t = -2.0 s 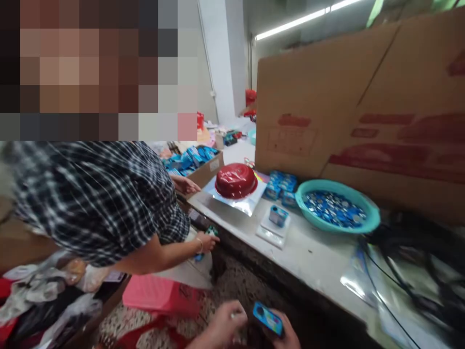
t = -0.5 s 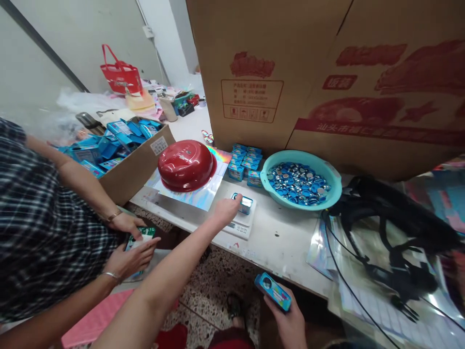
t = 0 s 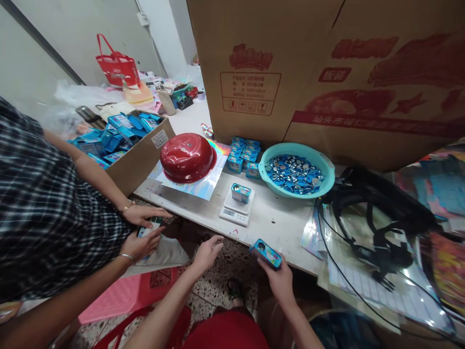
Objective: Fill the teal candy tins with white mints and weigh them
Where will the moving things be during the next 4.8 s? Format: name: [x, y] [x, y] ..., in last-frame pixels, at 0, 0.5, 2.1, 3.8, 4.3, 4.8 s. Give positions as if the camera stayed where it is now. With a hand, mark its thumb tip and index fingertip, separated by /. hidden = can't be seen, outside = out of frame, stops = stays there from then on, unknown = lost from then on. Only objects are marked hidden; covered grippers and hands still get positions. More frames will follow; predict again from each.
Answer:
teal candy tin: [267, 254] [269, 256] [271, 251] hidden [216, 302] outside
left hand: [221, 240]/[224, 238] [227, 234]/[228, 217] [219, 213]/[220, 220] unknown

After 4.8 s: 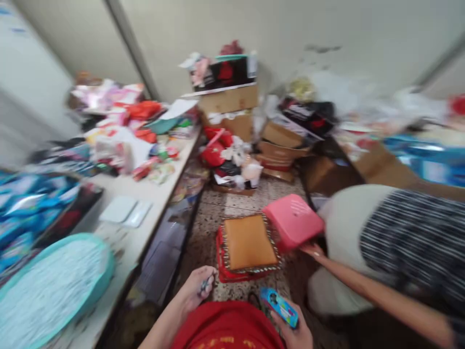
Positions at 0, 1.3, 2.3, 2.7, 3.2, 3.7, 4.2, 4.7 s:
teal candy tin: [280, 307] [109, 211] [111, 211] [111, 211] [111, 211] [111, 211] [106, 209] outside
handful of white mints: [206, 284] [35, 290] [22, 321] [27, 309] [10, 303] hidden hidden hidden
left hand: [214, 270]/[213, 277] [28, 287]/[30, 278] [9, 324]/[8, 314] [10, 317]/[10, 307] outside outside [33, 287]/[28, 287] outside
right hand: [262, 304]/[267, 296] [106, 212]/[107, 209] [159, 206]/[153, 209] [160, 205]/[155, 210] [160, 206]/[157, 211] [132, 203]/[131, 199] [96, 212]/[104, 208] outside

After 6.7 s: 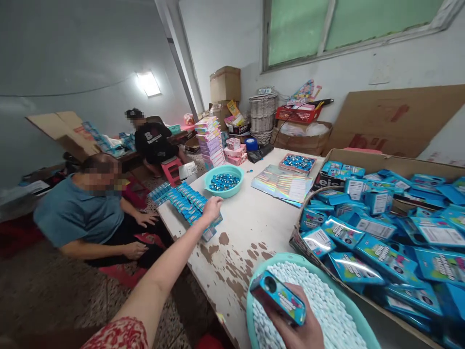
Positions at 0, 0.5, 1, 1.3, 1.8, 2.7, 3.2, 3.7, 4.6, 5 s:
teal candy tin: [278, 299] [253, 272] [238, 257] [232, 250] stops
small round blue tin lid: hidden hidden [219, 182] [224, 217] hidden hidden hidden hidden hidden hidden
teal cardboard display tray: hidden hidden hidden hidden hidden hidden hidden [234, 207] [258, 182] [258, 182]
teal cardboard display tray: hidden hidden hidden hidden hidden hidden hidden [232, 205] [263, 223] [272, 187]
teal cardboard display tray: hidden hidden hidden hidden hidden hidden hidden [229, 203] [266, 225] [259, 225]
teal cardboard display tray: hidden hidden hidden hidden hidden [128, 198] [129, 189] [217, 193] [263, 215] [260, 218]
left hand: [221, 202]/[225, 201] [221, 186]/[220, 185] [219, 183]/[220, 182] [223, 214]/[225, 214] [227, 245]/[231, 243] [130, 211]/[122, 198] [127, 194]/[128, 177] [211, 173]/[221, 162] [264, 200]/[265, 201] [263, 179]/[265, 173]

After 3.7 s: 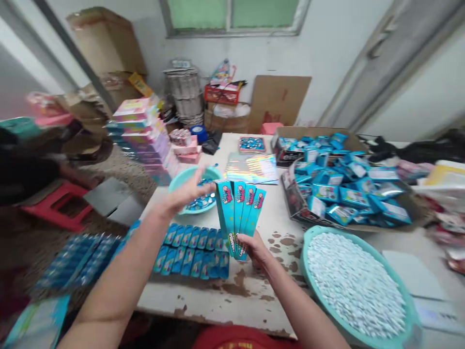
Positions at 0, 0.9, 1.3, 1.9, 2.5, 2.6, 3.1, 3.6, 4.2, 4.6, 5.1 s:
teal candy tin: [268, 264] [268, 264] [268, 264] [268, 264] [274, 268] [265, 255] [248, 253] [240, 261] [236, 275] [238, 290] [251, 273]
teal cardboard display tray: [226, 215] [233, 175] stops
teal cardboard display tray: [239, 217] [266, 215] [249, 176] [263, 175] stops
teal cardboard display tray: [247, 219] [279, 217] [274, 220] [236, 198] [249, 207] stops
teal cardboard display tray: [254, 221] [293, 212] [294, 217] [284, 202] [308, 247] [304, 261] [280, 256] stops
bunch of teal candy tins: hidden hidden hidden [218, 265] [218, 265] [218, 265] [219, 265] [220, 265] [224, 267] [228, 277] [246, 256]
left hand: [232, 197]/[224, 173] [269, 194]/[267, 194] [254, 173]/[249, 166] [232, 178]/[231, 178] [270, 263]/[273, 252] [265, 259]/[264, 248] [242, 243]/[239, 235] [228, 280]/[219, 260] [239, 281]/[228, 257] [234, 299]/[240, 266] [255, 275]/[254, 244]
right hand: [238, 236]/[233, 219] [283, 216]/[277, 213] [286, 220]/[278, 220] [287, 206]/[282, 207] [315, 259]/[311, 254] [313, 272]/[308, 266] [278, 271]/[286, 258] [241, 273]/[238, 244] [237, 284]/[228, 256] [234, 292]/[231, 259] [276, 278]/[286, 267]

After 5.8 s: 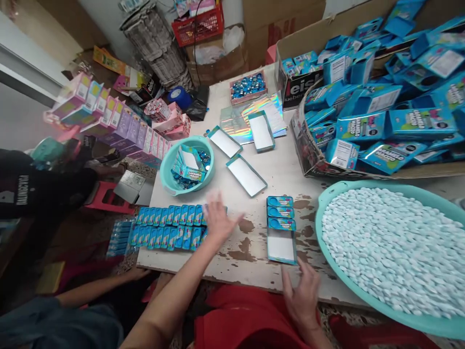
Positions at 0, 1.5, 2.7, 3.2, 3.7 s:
teal candy tin: [281, 224] [281, 224] [282, 213] stops
teal cardboard display tray: [281, 236] [281, 236] [281, 221] stops
bunch of teal candy tins: [280, 207] [280, 207] [280, 195] stops
bunch of teal candy tins: hidden [239, 210] [291, 238] [282, 235] [282, 240]
left hand: [245, 214]/[225, 193] [231, 217]/[252, 206] [287, 249]/[306, 235] [296, 262]/[312, 261] [281, 218]/[265, 198]
right hand: [281, 263]/[291, 251] [232, 219]/[251, 198] [296, 254]/[297, 231] [295, 259]/[292, 240] [287, 246]/[295, 228]

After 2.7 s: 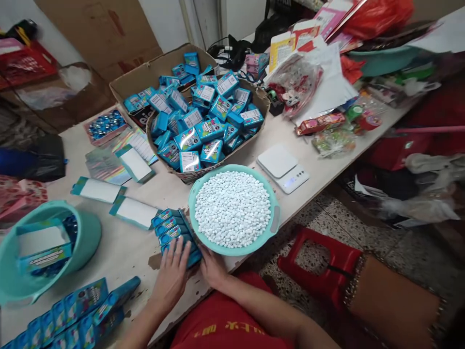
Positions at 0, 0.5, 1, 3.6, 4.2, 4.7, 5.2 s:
teal candy tin: [173, 236] [174, 236] [172, 237] [194, 226] stops
teal cardboard display tray: [135, 163] [135, 163] [135, 163] [122, 164] [122, 204] [130, 199] [130, 199]
teal cardboard display tray: [177, 242] [177, 242] [175, 246] [197, 234] stops
bunch of teal candy tins: [166, 221] [168, 222] [166, 222] [193, 211] stops
bunch of teal candy tins: [186, 253] [181, 254] [179, 261] [199, 248] stops
holographic sticker sheet: [138, 149] [138, 149] [138, 149] [138, 149] [138, 149] [129, 150] [261, 192]
left hand: [184, 266]/[191, 243] [196, 271]/[209, 257] [171, 242]/[154, 232] [144, 183]/[135, 173] [136, 201]/[138, 196] [132, 151]/[132, 155] [258, 255]/[280, 242]
right hand: [202, 260]/[195, 240] [202, 264]/[195, 250] [186, 262]/[190, 240] [214, 230]/[220, 215] unknown

